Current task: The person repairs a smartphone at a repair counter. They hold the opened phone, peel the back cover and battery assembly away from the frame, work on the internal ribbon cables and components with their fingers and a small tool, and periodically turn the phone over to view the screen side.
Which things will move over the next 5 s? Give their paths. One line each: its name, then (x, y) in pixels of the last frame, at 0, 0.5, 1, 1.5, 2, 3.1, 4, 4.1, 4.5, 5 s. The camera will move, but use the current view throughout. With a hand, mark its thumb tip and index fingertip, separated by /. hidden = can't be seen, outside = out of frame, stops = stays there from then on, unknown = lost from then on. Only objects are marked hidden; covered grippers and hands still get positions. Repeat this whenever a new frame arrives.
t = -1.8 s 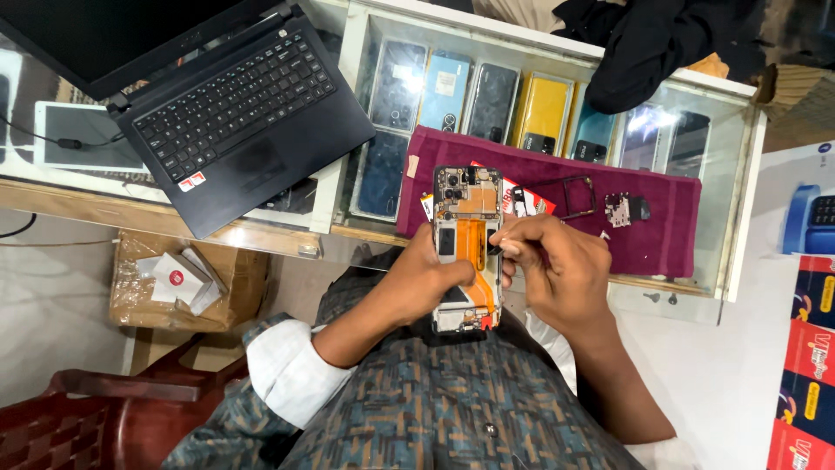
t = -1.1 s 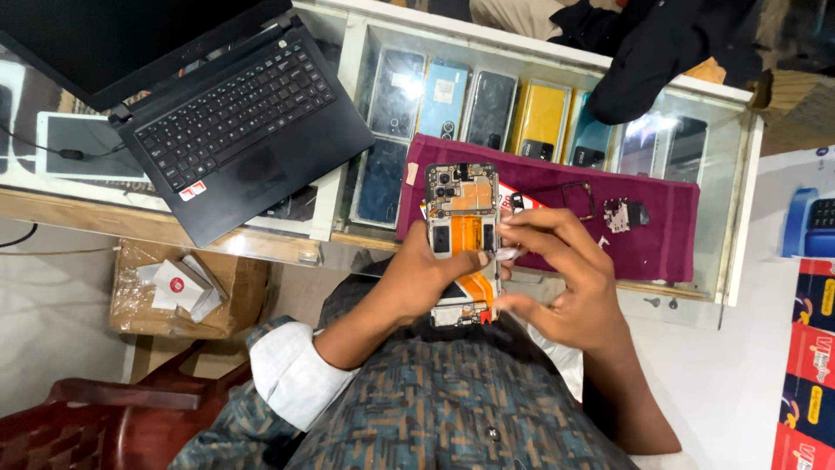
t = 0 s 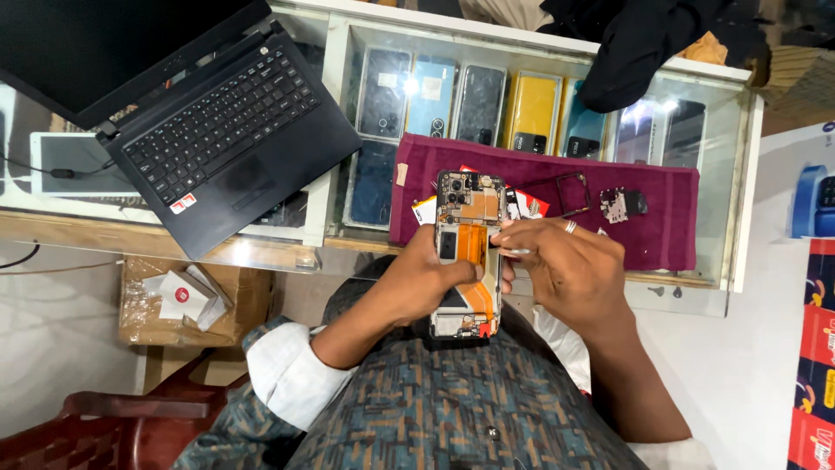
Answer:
opened smartphone with orange ribbon cables: (467, 256) (469, 250) (476, 246) (480, 246) (484, 260) (477, 267) (516, 274) (522, 277) (528, 284) (532, 282)
small plastic adhesive strip: (517, 252) (525, 235) (533, 225) (522, 245) (542, 255) (638, 259) (672, 305) hidden hidden hidden
left hand: (477, 275)/(504, 237) (476, 265)/(502, 231) (487, 259)/(505, 225) (490, 264)/(494, 234) (495, 281)/(518, 242) (474, 287)/(519, 234) (509, 275)/(554, 240) (514, 274)/(559, 241) (515, 287)/(531, 277) (528, 291)/(541, 281)
right hand: (523, 241)/(514, 243) (521, 225)/(524, 229) (514, 230)/(522, 219) (516, 252)/(515, 232) (537, 242)/(530, 241) (614, 267)/(628, 263) (634, 286)/(647, 281) (617, 292)/(632, 287) (545, 275)/(565, 267) (543, 271)/(557, 263)

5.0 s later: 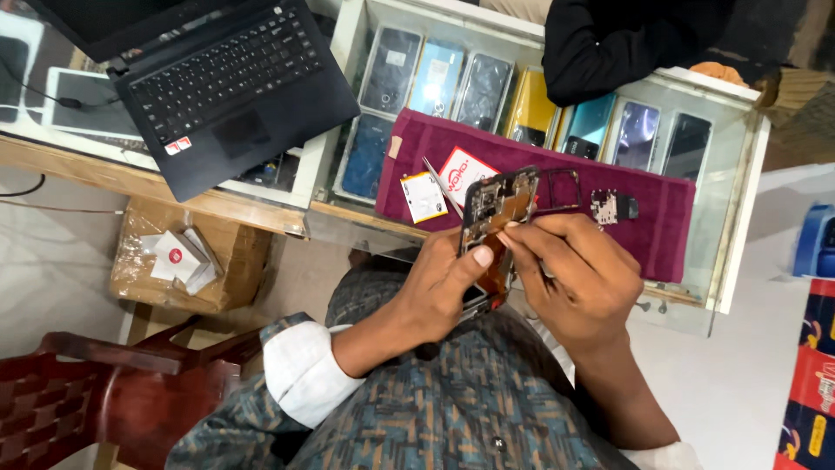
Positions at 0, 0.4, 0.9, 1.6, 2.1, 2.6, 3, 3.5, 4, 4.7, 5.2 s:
opened smartphone with orange ribbon cables: (494, 244) (501, 250) (490, 248) (484, 249) (489, 252) (489, 248) (480, 240) (473, 215) (456, 211) (427, 203) (427, 204)
left hand: (484, 246)/(507, 250) (488, 252)/(502, 257) (483, 253)/(497, 251) (487, 260)/(493, 264) (483, 250)/(490, 251) (477, 256)/(488, 240) (467, 238)/(477, 225) (461, 229)/(476, 212) (447, 232)/(455, 214) (426, 217)/(447, 193) (434, 222)/(443, 200)
right hand: (506, 233)/(519, 223) (507, 242)/(523, 230) (502, 236)/(511, 225) (500, 242)/(512, 232) (509, 238)/(529, 228) (521, 238)/(536, 240) (520, 232)/(528, 228) (498, 223)/(517, 208) (458, 222)/(463, 209) (426, 226)/(427, 221) (428, 221)/(426, 195)

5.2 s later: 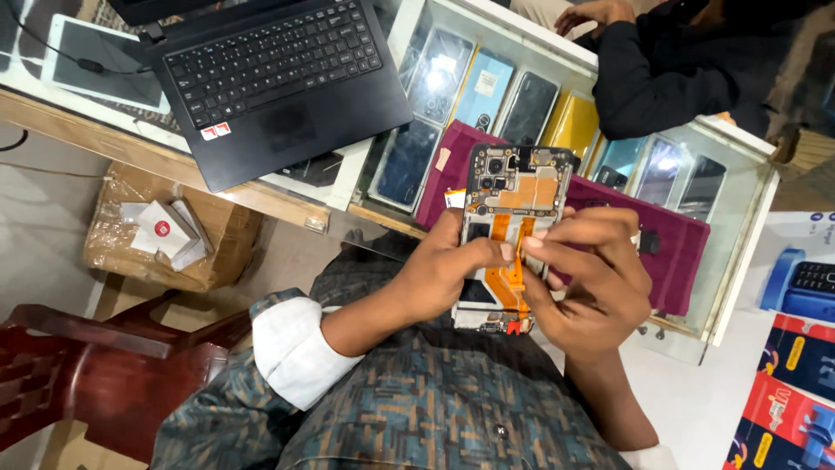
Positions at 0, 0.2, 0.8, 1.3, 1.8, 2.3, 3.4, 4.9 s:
opened smartphone with orange ribbon cables: (508, 240) (512, 242) (514, 240) (520, 246) (523, 249) (525, 259) (544, 273) (528, 247)
left hand: (503, 254)/(510, 231) (491, 259)/(507, 243) (495, 263)/(506, 254) (499, 254)/(528, 228) (512, 278)/(534, 246) (510, 281)/(525, 241) (523, 304)/(543, 245) (516, 264)/(545, 219)
right hand: (516, 262)/(531, 243) (520, 256)/(525, 243) (530, 260)/(538, 268) (534, 270)/(551, 270) (532, 271)/(545, 263) (536, 291)/(599, 273) (534, 314)/(548, 321) (540, 285)/(552, 289)

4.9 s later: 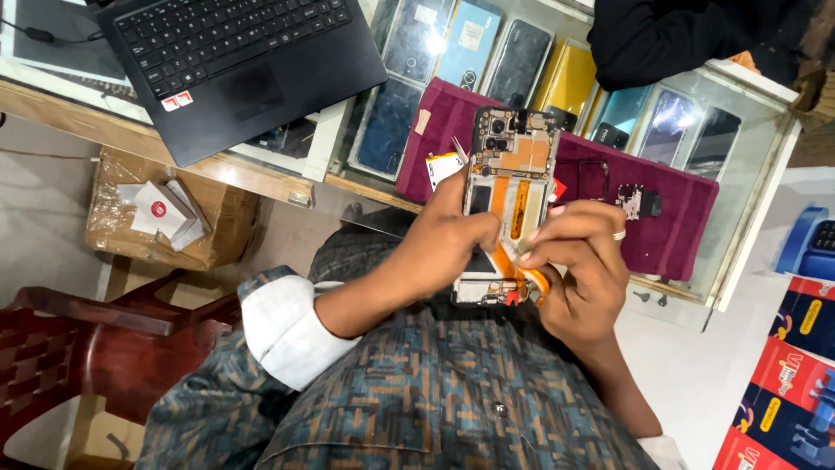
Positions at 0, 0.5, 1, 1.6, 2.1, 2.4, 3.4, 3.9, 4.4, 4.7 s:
opened smartphone with orange ribbon cables: (505, 209) (513, 214) (516, 197) (517, 185) (518, 184) (516, 184) (509, 178) (516, 176) (513, 186) (515, 207)
left hand: (491, 228)/(524, 178) (495, 235)/(533, 180) (510, 227)/(547, 180) (510, 209)/(549, 164) (513, 209)/(549, 165) (509, 208)/(541, 151) (499, 211)/(548, 170) (510, 220)/(556, 142) (517, 227)/(555, 146) (521, 246)/(556, 163)
right hand: (518, 249)/(528, 253) (522, 262)/(541, 275) (533, 256)/(550, 241) (541, 246)/(542, 220) (536, 245)/(537, 235) (540, 245)/(535, 236) (722, 316)/(704, 264) unknown

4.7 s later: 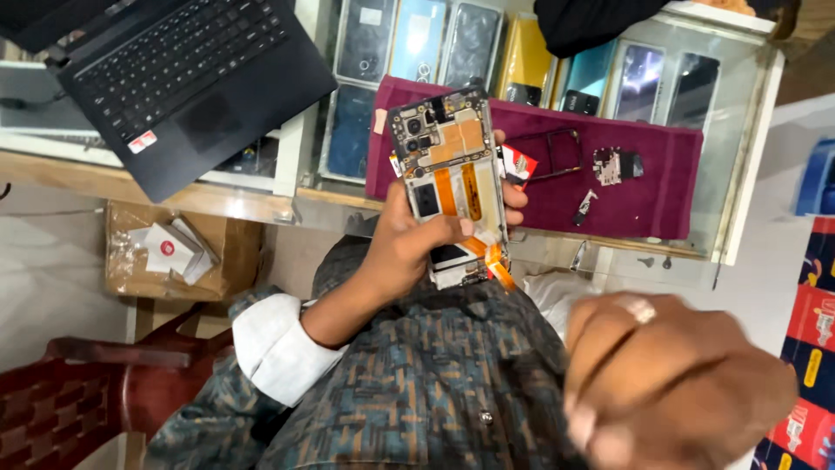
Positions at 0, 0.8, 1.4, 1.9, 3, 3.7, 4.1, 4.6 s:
opened smartphone with orange ribbon cables: (454, 189) (512, 233) (534, 242) (526, 241) (461, 273) (393, 231) (372, 213) (372, 198)
left hand: (463, 227)/(491, 138) (521, 269)/(559, 179) (541, 270)/(579, 187) (536, 264)/(570, 188) (453, 260)/(498, 224) (377, 205)/(436, 186) (359, 187)/(417, 179) (339, 156)/(411, 173)
right hand: (620, 401)/(607, 376) (588, 278)/(582, 265) (606, 272)/(597, 264) (597, 264)/(590, 256) (524, 268)/(528, 213) (432, 237)/(444, 157) (406, 217)/(421, 140) (418, 195)/(429, 137)

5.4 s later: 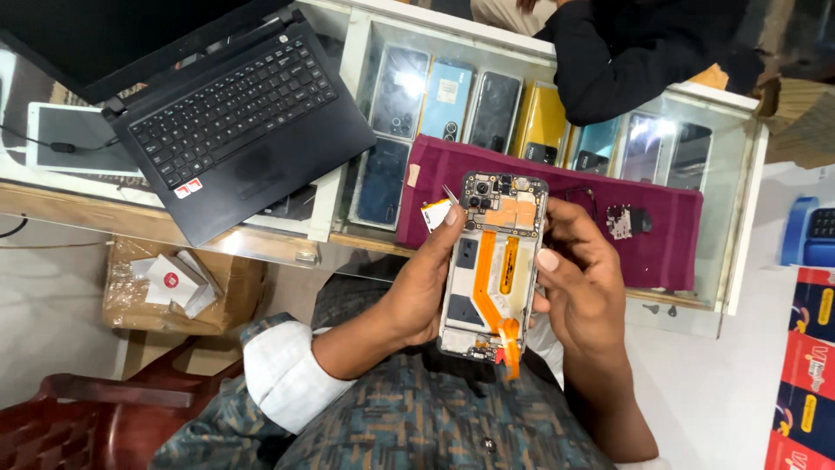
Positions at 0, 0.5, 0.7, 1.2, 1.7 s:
opened smartphone with orange ribbon cables: (492, 266) (525, 272) (537, 276) (570, 290) (572, 308)
left hand: (451, 207)/(531, 225) (479, 204)/(565, 222) (491, 208)/(577, 224) (523, 236)/(592, 242) (521, 249)/(585, 258)
right hand: (543, 253)/(536, 203) (583, 259)/(568, 208) (597, 266)/(582, 214) (627, 269)/(608, 218) (644, 275)/(617, 218)

